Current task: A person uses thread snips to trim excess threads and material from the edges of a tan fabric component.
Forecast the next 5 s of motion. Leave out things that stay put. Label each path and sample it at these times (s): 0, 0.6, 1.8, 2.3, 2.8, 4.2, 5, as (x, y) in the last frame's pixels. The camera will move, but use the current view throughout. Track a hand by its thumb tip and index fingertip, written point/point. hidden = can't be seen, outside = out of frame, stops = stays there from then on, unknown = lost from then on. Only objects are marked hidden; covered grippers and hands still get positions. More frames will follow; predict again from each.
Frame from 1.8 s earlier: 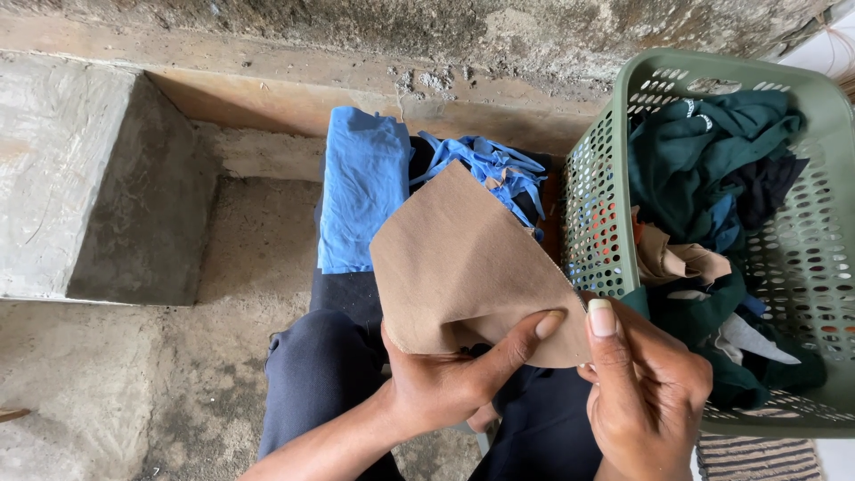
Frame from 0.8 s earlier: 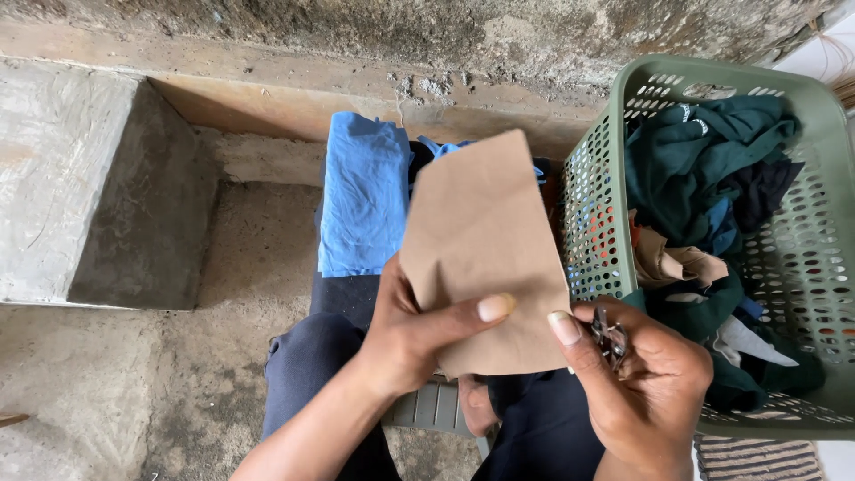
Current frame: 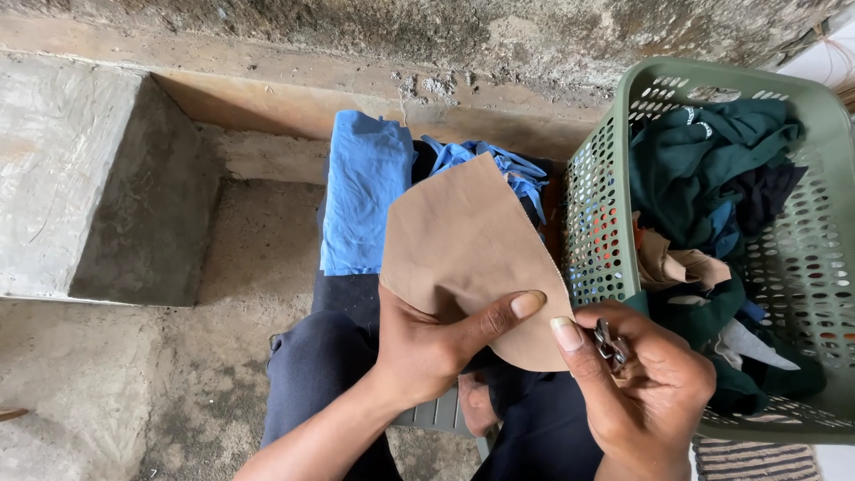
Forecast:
metal thread snips: (609, 345) (584, 310) (581, 304) (581, 304) (582, 303) (611, 325) (600, 325)
left hand: (526, 298)/(502, 238) (536, 310)/(515, 305) (530, 303)/(490, 347) (530, 303)/(502, 332) (531, 303)/(484, 352) (506, 289)/(499, 232) (524, 297)/(501, 259)
right hand: (565, 326)/(577, 323) (601, 319)/(569, 288) (600, 313)/(561, 319) (600, 313)/(565, 334) (600, 313)/(565, 332) (574, 316)/(574, 313) (564, 314)/(565, 309)

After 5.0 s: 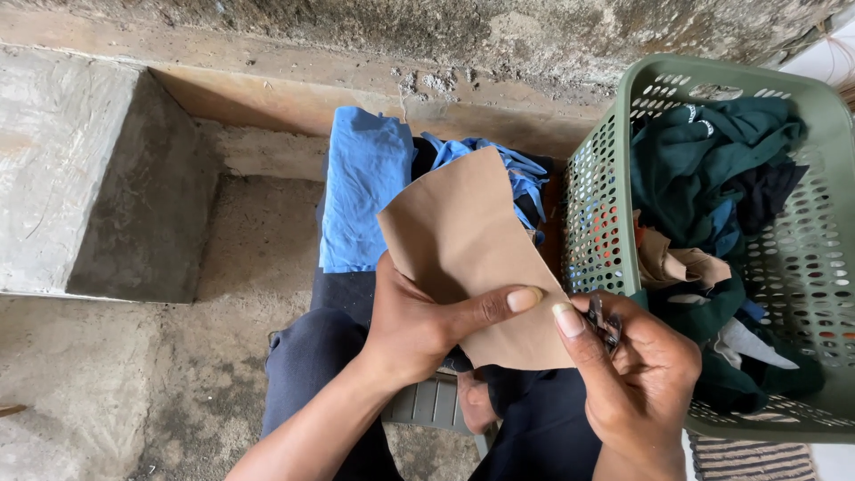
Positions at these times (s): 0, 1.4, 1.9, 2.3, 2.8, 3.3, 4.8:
tan fabric piece: (478, 257) (492, 270) (493, 270) (493, 271) (493, 272) stops
metal thread snips: (603, 325) (578, 299) stops
left hand: (526, 297)/(503, 258) (535, 296)/(495, 261) (534, 297)/(494, 253) (535, 297)/(495, 253) (536, 299)/(495, 255) (537, 296)/(497, 249) (542, 294)/(504, 279)
right hand: (566, 314)/(566, 308) (597, 308)/(568, 322) (596, 306)/(575, 345) (594, 305)/(585, 360) (595, 306)/(599, 367) stops

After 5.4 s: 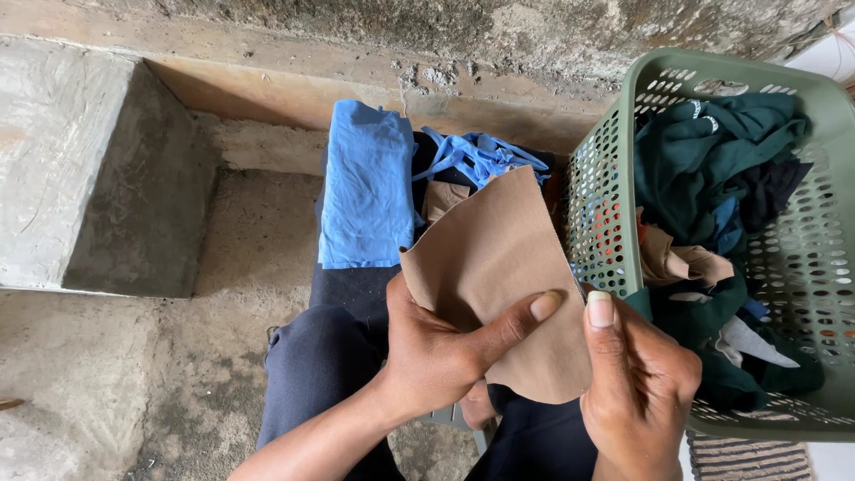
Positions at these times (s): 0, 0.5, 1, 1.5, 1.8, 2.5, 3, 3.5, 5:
metal thread snips: (584, 294) (596, 304) (596, 324) (582, 311) (578, 293) (573, 287) stops
left hand: (546, 297)/(506, 280) (532, 296)/(501, 249) (517, 276)/(508, 245) (525, 288)/(497, 247) (530, 291)/(502, 254) (532, 288)/(499, 252) (533, 288)/(499, 257) (532, 292)/(498, 257) (537, 290)/(501, 250)
right hand: (601, 303)/(611, 373) (603, 329)/(572, 294) (552, 314)/(572, 348) (604, 332)/(567, 287) (600, 310)/(577, 274) (586, 303)/(563, 278) (585, 303)/(562, 280) stops

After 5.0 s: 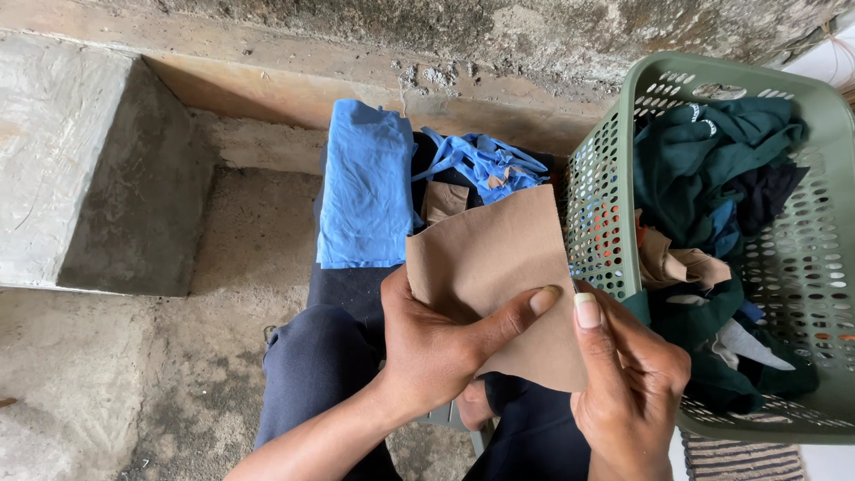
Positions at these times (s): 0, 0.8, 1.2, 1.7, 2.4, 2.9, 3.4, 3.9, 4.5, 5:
tan fabric piece: (501, 277) (495, 272) (501, 281) (524, 315) (495, 328) (483, 327) (486, 327) (481, 321) (479, 314) (495, 279)
metal thread snips: (576, 286) (583, 290) (590, 310) (630, 295) (641, 281) (607, 282) (631, 270) (620, 277) (618, 265) (609, 282)
left hand: (542, 294)/(505, 253) (533, 285)/(496, 255) (496, 252)/(410, 295) (533, 273)/(465, 317) (517, 281)/(471, 320) (510, 282)/(462, 316) (505, 279)/(463, 314) (501, 272)/(466, 304) (488, 265)/(456, 303) (483, 252)/(480, 275)
right hand: (586, 305)/(562, 288) (595, 312)/(564, 278) (558, 309)/(560, 313) (580, 296)/(586, 263) (576, 264)/(572, 268) (565, 264)/(559, 259) (576, 253)/(568, 261) (564, 263)/(560, 252) (581, 260)/(561, 270) (544, 265)/(541, 273)

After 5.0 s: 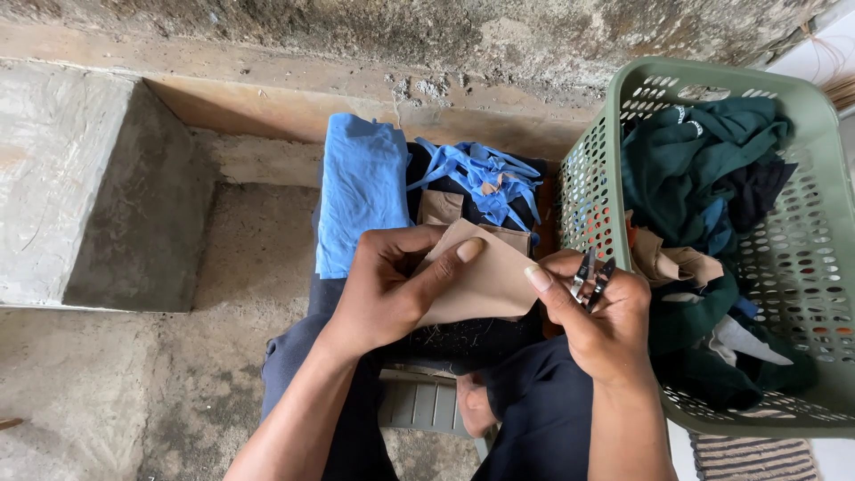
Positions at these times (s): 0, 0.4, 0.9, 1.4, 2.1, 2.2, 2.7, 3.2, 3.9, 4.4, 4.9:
tan fabric piece: (481, 281) (479, 283) (484, 291) (484, 336) (493, 245) (501, 240) (470, 238) (429, 207) (485, 259) (482, 262) (480, 291)
metal thread snips: (590, 279) (592, 279) (592, 276) (553, 291) (591, 260) (598, 257) (592, 280) (577, 286) (583, 277) (591, 269) (605, 262)
left hand: (468, 254)/(466, 276) (471, 245)/(475, 238) (479, 259)/(482, 249) (490, 301)/(500, 297) (483, 261)/(436, 224) (493, 267)/(442, 282) (518, 270)/(503, 243) (475, 240)/(452, 200) (493, 269)/(484, 256) (496, 269)/(467, 284) (493, 272)/(457, 290)
right hand: (528, 265)/(526, 273) (530, 270)/(531, 271) (535, 265)/(533, 266) (502, 301)/(505, 291) (527, 247)/(529, 239) (538, 242)/(535, 237) (533, 255)/(532, 249) (510, 285)/(508, 281) (519, 266)/(536, 284) (535, 255)/(537, 259) (554, 246)/(549, 252)

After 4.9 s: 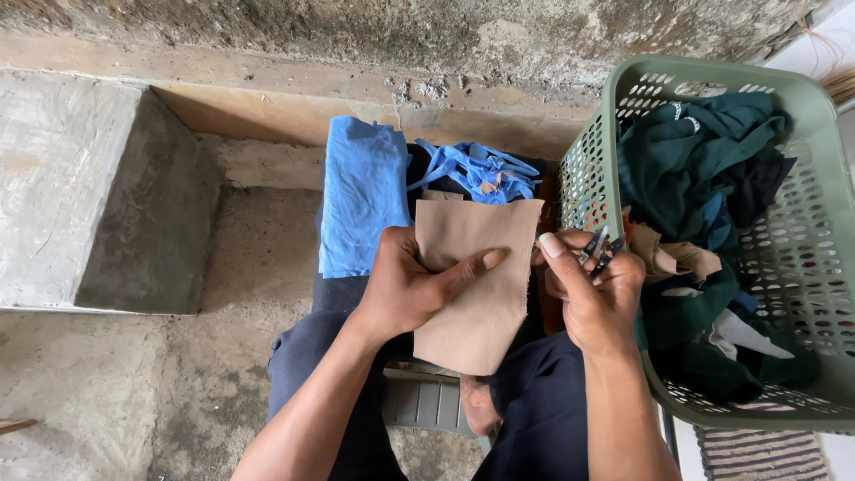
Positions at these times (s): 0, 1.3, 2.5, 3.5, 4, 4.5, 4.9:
tan fabric piece: (476, 283) (457, 280) (452, 281) (456, 262) (460, 263) (462, 272) (461, 282)
metal thread snips: (598, 254) (582, 249) (664, 239) (563, 280) (565, 276) (619, 254) (681, 242)
left hand: (488, 264)/(453, 282) (467, 248)/(442, 263) (470, 254)/(439, 273) (485, 277)/(458, 245) (490, 273)/(462, 239) (489, 281)/(463, 240) (485, 303)/(472, 249)
right hand: (548, 239)/(544, 246) (551, 231)/(553, 231) (612, 211)/(605, 220) (503, 289)/(513, 274) (503, 268)/(505, 276) (559, 234)/(556, 240) (633, 213)/(620, 222)

